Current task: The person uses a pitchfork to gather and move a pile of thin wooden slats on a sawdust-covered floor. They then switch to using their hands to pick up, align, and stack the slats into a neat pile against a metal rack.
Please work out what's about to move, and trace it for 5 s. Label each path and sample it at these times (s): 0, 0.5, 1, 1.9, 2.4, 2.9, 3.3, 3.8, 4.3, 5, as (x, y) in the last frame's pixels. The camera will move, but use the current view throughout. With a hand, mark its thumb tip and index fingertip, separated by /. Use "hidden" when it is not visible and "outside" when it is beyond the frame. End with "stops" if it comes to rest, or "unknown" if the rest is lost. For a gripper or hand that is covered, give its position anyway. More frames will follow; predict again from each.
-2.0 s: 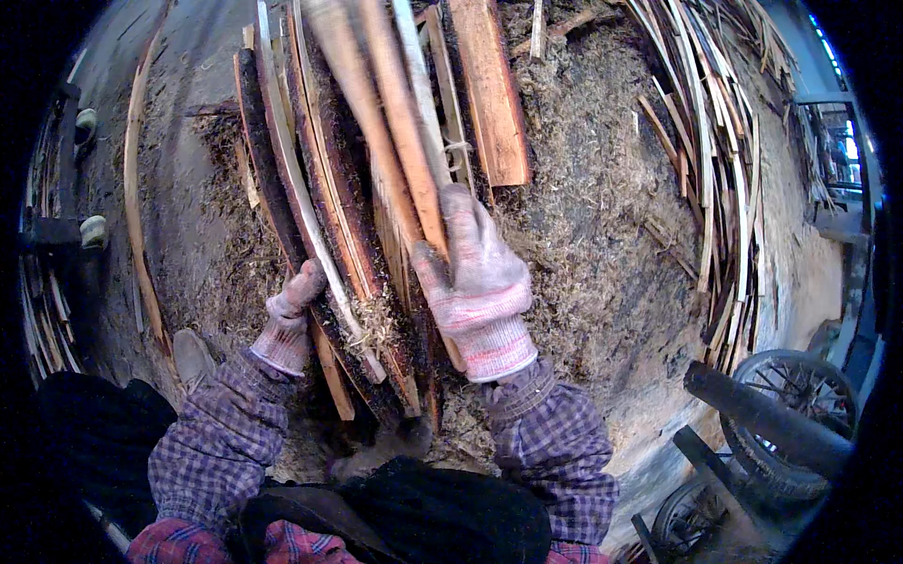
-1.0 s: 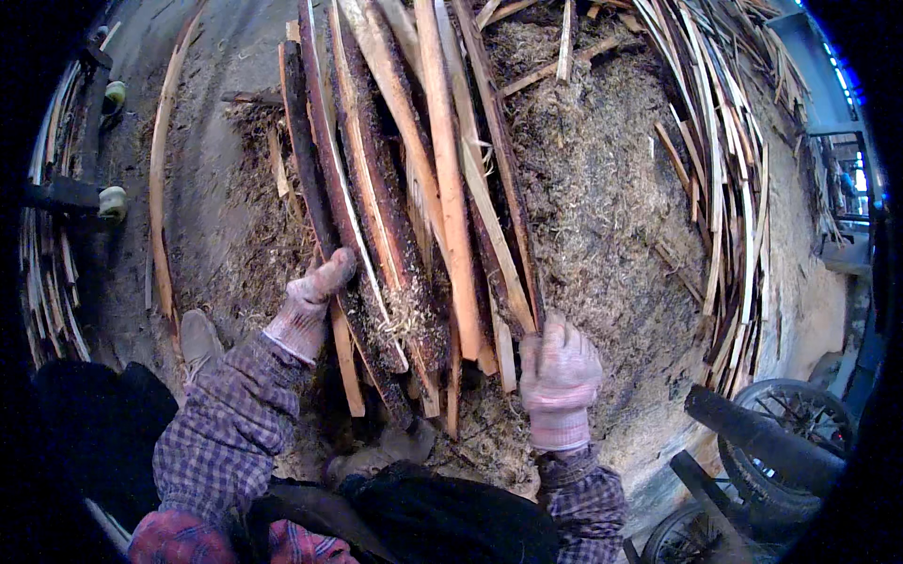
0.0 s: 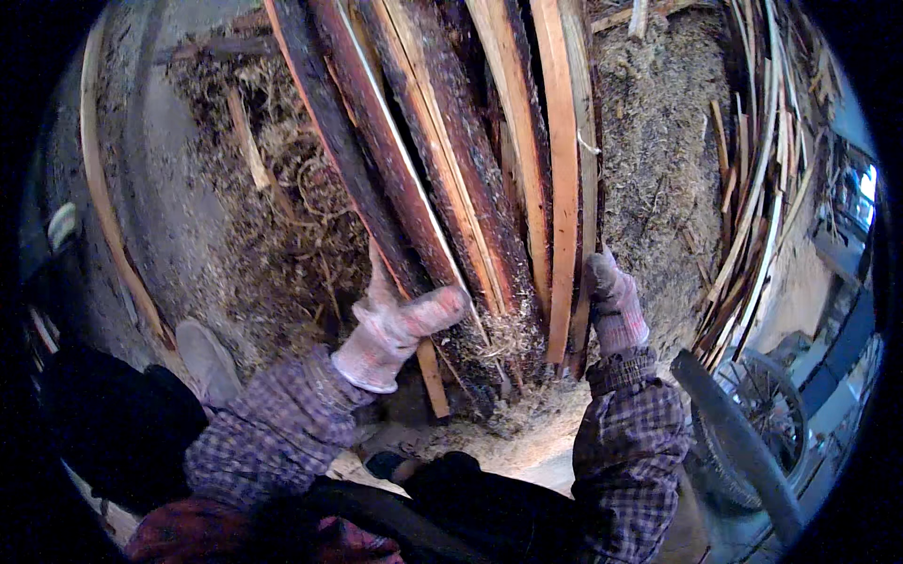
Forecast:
large bundle of bark-edged wooden slats: (459, 183) (439, 156) (403, 142) (313, 149) (325, 137) (341, 141) (306, 169) (323, 214) (283, 188) (279, 194)
left hand: (464, 303)/(414, 203) (373, 292)/(380, 189) (291, 258)/(336, 199) (238, 275)/(287, 239) (264, 258)/(304, 228) (282, 239)/(319, 209) (215, 265)/(258, 224) (249, 260)/(288, 227) (181, 231)/(209, 201) (183, 248)/(218, 217)
right hand: (567, 266)/(582, 230) (525, 302)/(524, 271) (449, 277)/(445, 243) (388, 241)/(418, 168) (516, 77)/(595, 26) (497, 132)/(500, 133) (382, 241)/(388, 193) (413, 304)/(400, 252) (341, 275)/(323, 245) (327, 275)/(320, 232)

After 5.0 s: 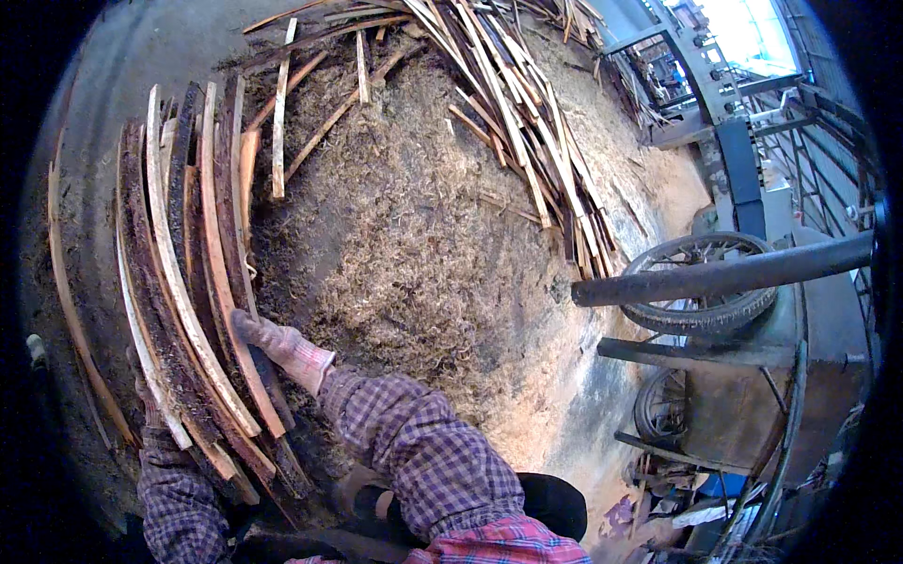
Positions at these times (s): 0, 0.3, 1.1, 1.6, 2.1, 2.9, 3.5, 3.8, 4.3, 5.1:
large bundle of bark-edged wooden slats: (195, 289) (196, 301) (230, 365) (230, 348) (239, 333) (422, 212) hidden hidden hidden hidden
left hand: (137, 350)/(158, 328) (135, 360)/(158, 337) (136, 342)/(159, 339) (157, 330)/(173, 320) (112, 440)/(119, 385) unknown
right hand: (236, 321)/(228, 316) (246, 325)/(235, 325) (275, 372)/(282, 343) (296, 331)/(282, 333) (351, 469)/(363, 438) outside unknown

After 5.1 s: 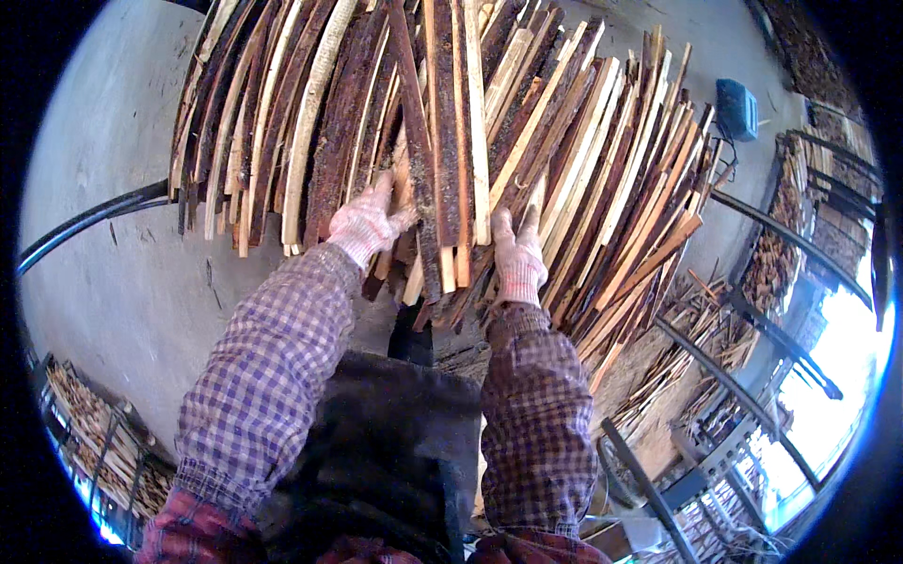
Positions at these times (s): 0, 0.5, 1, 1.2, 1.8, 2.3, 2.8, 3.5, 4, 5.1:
large bundle of bark-edged wooden slats: (444, 141) (471, 128) (471, 128) (471, 128) (471, 128) (471, 128) (471, 128) hidden hidden hidden
small bundle of thin wooden slats: hidden hidden hidden hidden (649, 317) (649, 317) (649, 317) (660, 311) (661, 318) (697, 314)
few pale and dark wooden slats: hidden hidden hidden hidden hidden hidden (683, 329) (680, 324) (676, 350) (653, 385)
left hand: (411, 213)/(381, 175) (205, 314)/(196, 290) (367, 353)/(363, 334) (441, 402)/(438, 378) (536, 418)/(538, 400) (613, 391)/(612, 373) (639, 361)/(646, 339) (638, 325)/(658, 311) (643, 332)/(648, 316) (714, 311)/(715, 315)
right hand: (499, 215)/(538, 216) (387, 443)/(395, 448) (351, 469)/(350, 468) (385, 472)/(382, 471) (490, 471)/(478, 467) (551, 449)/(543, 449) (624, 411)/(617, 411) (667, 323)/(669, 325) (660, 361)/(666, 357) (608, 393)/(609, 399)

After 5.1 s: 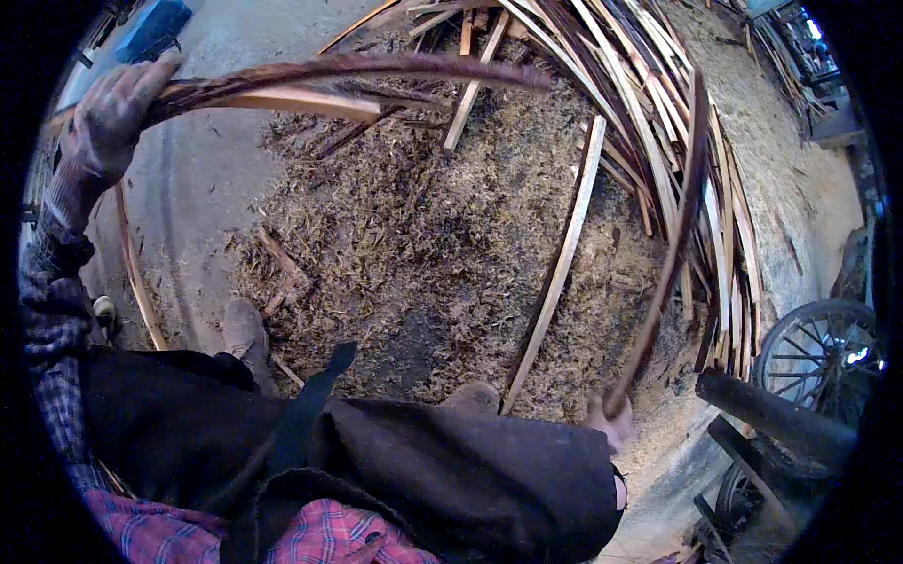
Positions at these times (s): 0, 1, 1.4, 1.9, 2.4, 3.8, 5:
small bundle of thin wooden slats: (254, 92) (243, 115) (243, 119) (333, 42) (337, 48) (308, 99) (303, 108)
few pale and dark wooden slats: (680, 240) (572, 18) (458, 38) (469, 117) (455, 158) hidden hidden
left hand: (138, 98)/(174, 55) (258, 164)/(249, 146) (256, 151)/(249, 139) (313, 77)/(304, 59) (294, 110)/(295, 84) (309, 154)/(295, 148) (312, 148)/(308, 146)
right hand: (595, 398)/(626, 389) (550, 155)/(576, 140) (456, 118)/(504, 109) (431, 247)/(454, 240) (393, 290)/(431, 284) (410, 21)/(459, 27) (355, 197)/(416, 171)

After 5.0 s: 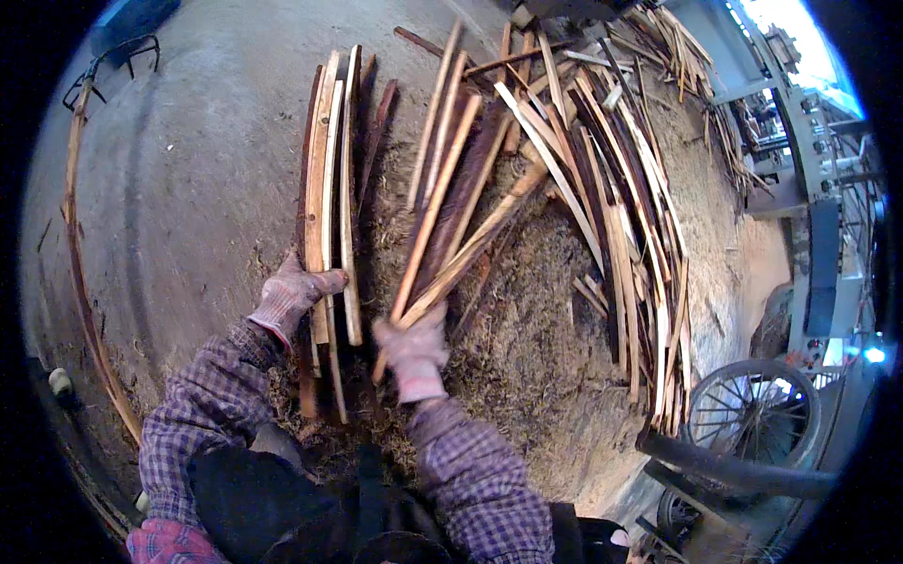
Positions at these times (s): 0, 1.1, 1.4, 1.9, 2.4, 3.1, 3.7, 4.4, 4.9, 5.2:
small bundle of thin wooden slats: (332, 211) (378, 258) (391, 305) (386, 310) (407, 226) (396, 296) (418, 306) (392, 313) (363, 299) (346, 299)
loose bunch of long wooden slats: (632, 233) (632, 233) (632, 233) (632, 233) (632, 233) (632, 233) (632, 233) (632, 233) (626, 333) (618, 323)
left hand: (351, 274)/(330, 255) (370, 318)/(368, 295) (400, 394)/(403, 368) (363, 421)/(364, 374) (390, 283)/(389, 268) (385, 373)/(395, 359) (390, 390)/(396, 378) (360, 356)/(359, 366) (345, 368)/(342, 371) (322, 355)/(321, 362)
right hand: (385, 322)/(444, 300) (366, 347)/(389, 320) (411, 415)/(407, 393) (383, 410)/(359, 395) (396, 298)/(446, 266) (421, 359)/(404, 338) (407, 400)/(452, 363) (620, 350)/(662, 334) (671, 349)/(684, 351) (672, 341)/(683, 344)

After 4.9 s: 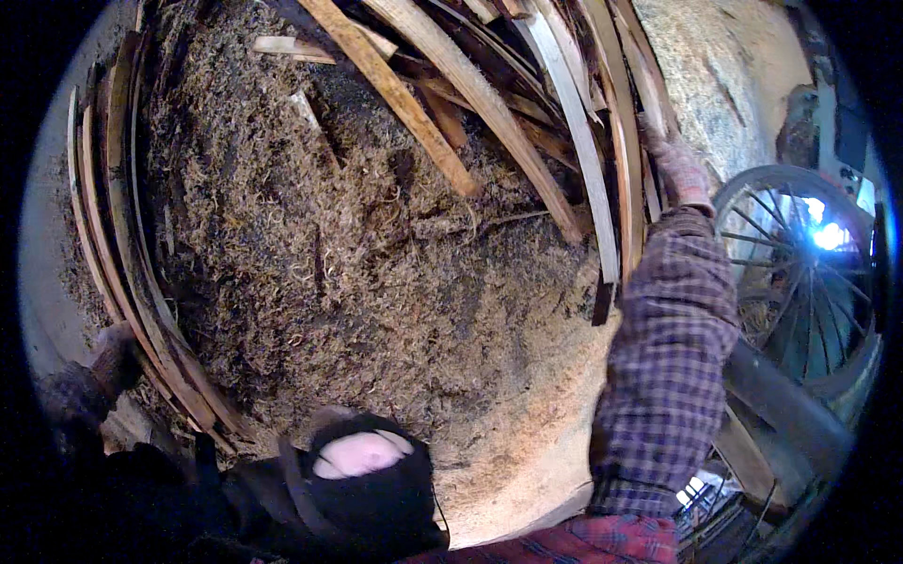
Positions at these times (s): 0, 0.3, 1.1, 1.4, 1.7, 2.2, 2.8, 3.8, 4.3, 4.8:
small bundle of thin wooden slats: (124, 247) (128, 250) (145, 257) (154, 267) (145, 277) (171, 297) (187, 299) (173, 273) (166, 276) (172, 284)
loose bunch of long wooden slats: (578, 113) (584, 98) (576, 133) (545, 148) (547, 182) (403, 286) (276, 441) (517, 387) (490, 513) (304, 300)
left hand: (133, 325)/(143, 324) (127, 318)/(139, 320) (138, 309)/(150, 302) (142, 303)/(152, 295) (135, 317)/(148, 310) (140, 304)/(154, 298) (157, 302)/(172, 295) (139, 296)/(149, 277) (143, 297)/(154, 284) (146, 301)/(157, 292)
right hand: (643, 127)/(674, 133) (641, 112)/(672, 121) (642, 137)/(662, 136) (638, 149)/(661, 145) (616, 157)/(647, 152) (538, 169)/(602, 159) (517, 294)/(579, 262) (567, 308)/(582, 310) (563, 370)/(597, 358) (367, 355)/(427, 325)

